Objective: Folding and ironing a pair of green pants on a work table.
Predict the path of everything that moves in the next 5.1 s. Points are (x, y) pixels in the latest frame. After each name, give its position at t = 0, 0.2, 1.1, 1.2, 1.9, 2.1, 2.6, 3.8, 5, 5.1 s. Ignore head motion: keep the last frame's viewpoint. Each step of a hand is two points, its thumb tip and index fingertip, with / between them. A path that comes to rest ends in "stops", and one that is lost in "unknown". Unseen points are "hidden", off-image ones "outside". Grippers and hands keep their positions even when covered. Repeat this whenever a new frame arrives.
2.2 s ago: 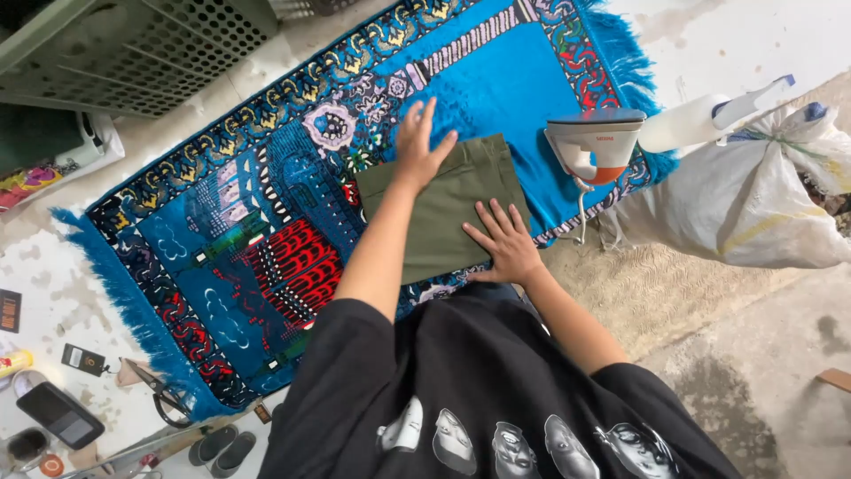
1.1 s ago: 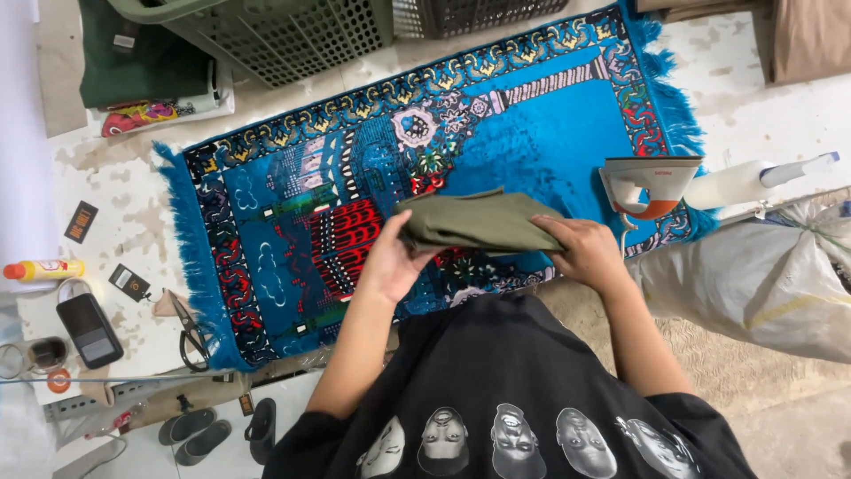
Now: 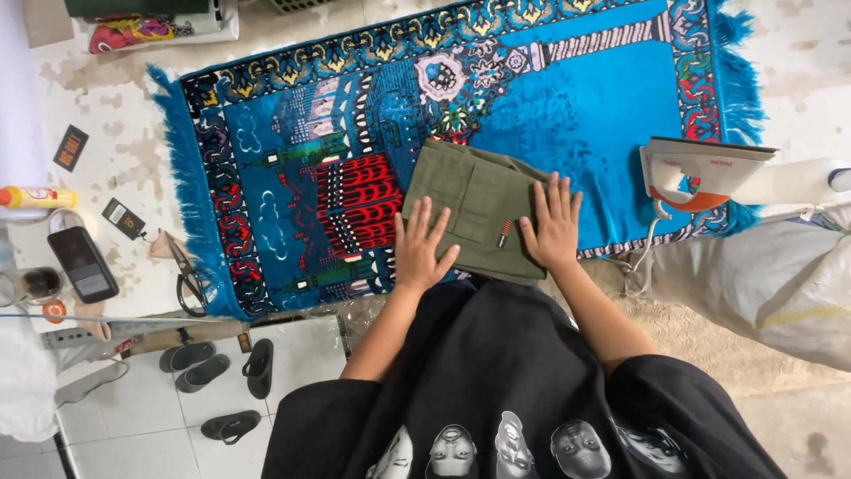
folded green pants: (479, 210) (486, 209) (481, 216) (468, 232) (469, 199) (468, 196) (476, 195) stops
left hand: (456, 242)/(449, 206) (433, 228)/(399, 199) (420, 223)/(428, 222) (395, 226)/(414, 221) (433, 267)/(438, 229) (441, 270)/(439, 227) (528, 223)/(557, 231) (518, 206)/(554, 192) (450, 246)/(457, 216) (448, 243)/(456, 220)
right hand: (521, 217)/(536, 181) (526, 239)/(554, 207) (529, 245)/(519, 226) (521, 240)/(513, 231) (493, 240)/(497, 210) (502, 239)/(511, 207) (530, 254)/(551, 252) (526, 215)/(532, 202) (497, 237)/(500, 225) (495, 230)/(497, 229)

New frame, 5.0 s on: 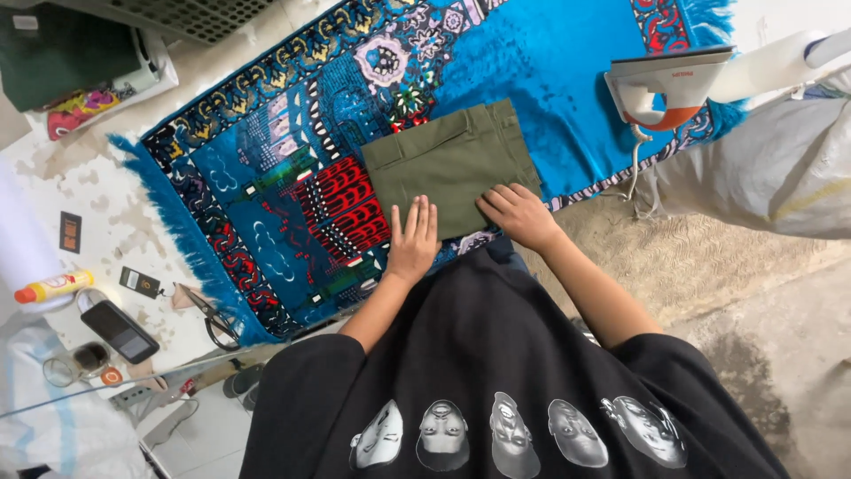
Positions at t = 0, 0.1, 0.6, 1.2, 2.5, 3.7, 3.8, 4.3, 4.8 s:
left hand: (437, 232)/(435, 203) (434, 231)/(435, 207) (413, 231)/(416, 209) (423, 239)/(436, 214) (447, 244)/(422, 209) (429, 226)/(413, 192) (426, 227)/(413, 192) (414, 232)/(397, 199) (413, 216)/(392, 219)
right hand: (480, 212)/(479, 200) (476, 205)/(478, 204) (502, 198)/(485, 195) (517, 184)/(536, 168) (505, 178)/(495, 148) (529, 185)/(549, 191) (527, 187)/(554, 190) (531, 164)/(528, 165) (508, 163)/(520, 175)

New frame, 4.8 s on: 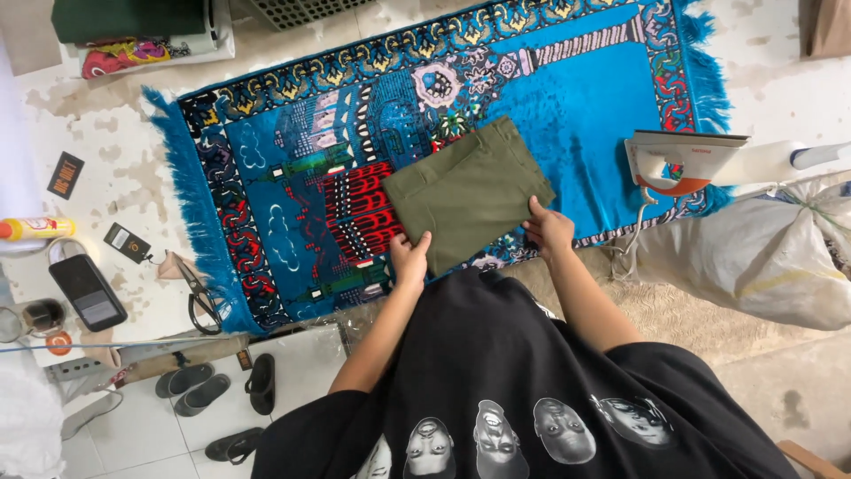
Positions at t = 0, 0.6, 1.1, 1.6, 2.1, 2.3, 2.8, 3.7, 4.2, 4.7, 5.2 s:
white spray bottle: (779, 161) (779, 161) (779, 161) (779, 161) (716, 267) (585, 291) (541, 294) (491, 305) (481, 281) (507, 246) (503, 273)
left hand: (432, 227)/(407, 227) (471, 262)/(470, 228) (429, 286)/(424, 264) (434, 275)/(422, 273) (445, 272)/(436, 277) (444, 272)/(441, 279) (439, 285)/(442, 278) (446, 268)/(448, 271) (445, 277)/(443, 278) (435, 265)/(441, 276) (432, 261)/(440, 277)
right hand: (531, 195)/(537, 210) (502, 201)/(496, 171) (589, 250)/(593, 246) (765, 151)/outside (736, 258)/(774, 236) (564, 292)/(571, 274) (526, 291)/(531, 279) (480, 314)/(486, 291) (463, 278)/(470, 263) (493, 232)/(499, 224) (483, 273)/(489, 257)

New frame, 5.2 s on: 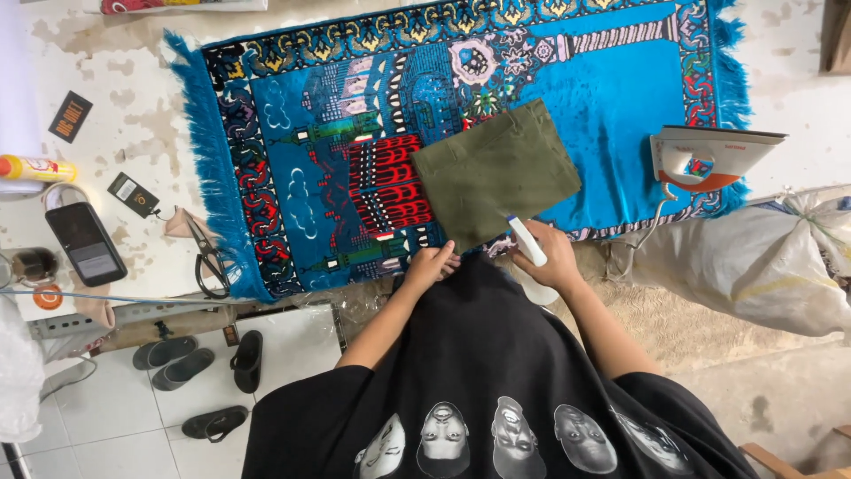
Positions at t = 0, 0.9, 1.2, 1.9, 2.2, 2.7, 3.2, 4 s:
white spray bottle: (532, 257) (557, 273) (539, 251) (575, 301) (672, 273) (779, 166) (785, 158) (785, 158)
left hand: (454, 242)/(459, 259) (458, 258)/(457, 258) (458, 271)/(460, 259) (447, 278)/(445, 277) (488, 240)/(493, 214) (578, 213)/(573, 169) (579, 191)/(573, 151) (458, 229)/(430, 206)
right hand: (510, 255)/(517, 241) (540, 266)/(549, 255) (523, 242)/(531, 232) (567, 286)/(584, 274) (691, 257)/(718, 263) (799, 149)/outside (759, 155)/(831, 153) (685, 167)/(733, 161)

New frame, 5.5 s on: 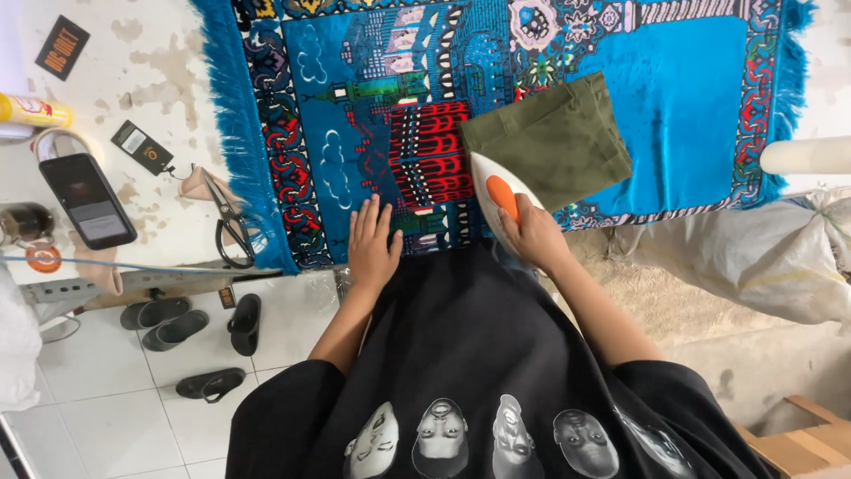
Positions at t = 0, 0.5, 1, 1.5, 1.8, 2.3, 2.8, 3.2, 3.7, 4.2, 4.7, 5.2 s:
white and orange iron: (505, 204) (512, 204) (560, 181) (610, 161) (641, 161) (572, 185) (581, 183) (597, 172) (604, 162) (605, 138) (609, 146) (607, 125)
left hand: (397, 230)/(389, 205) (390, 221)/(373, 189) stops
right hand: (499, 214)/(513, 207) (507, 215)/(521, 211) (560, 173)/(574, 177) (616, 150)/(624, 163) (654, 136)/(652, 152) (571, 176)/(583, 180) (583, 171)/(586, 179) (598, 161)/(607, 171) (601, 147)/(612, 164) (607, 117)/(611, 131) (610, 126)/(612, 141) (611, 101)/(612, 115)

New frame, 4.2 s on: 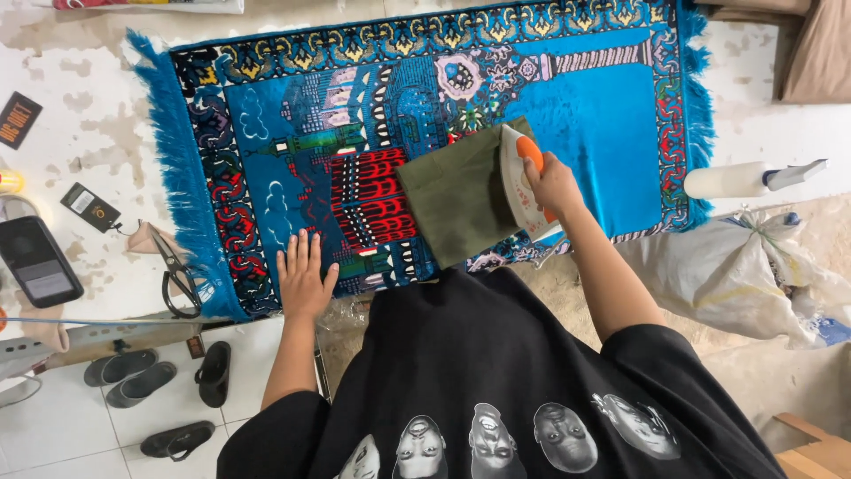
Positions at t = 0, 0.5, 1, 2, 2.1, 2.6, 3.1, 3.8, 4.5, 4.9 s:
white and orange iron: (527, 178) (531, 185) (528, 167) (532, 204) (530, 219) (491, 230) (513, 209) (509, 215) stops
right hand: (526, 159)/(534, 171) (529, 167)/(536, 180) (528, 145)/(534, 157) (533, 190)/(538, 198) (531, 211)/(536, 222) (492, 223)/(501, 232) (513, 200)/(519, 215) (511, 200)/(515, 214) (505, 206)/(507, 218) (502, 207)/(516, 215)

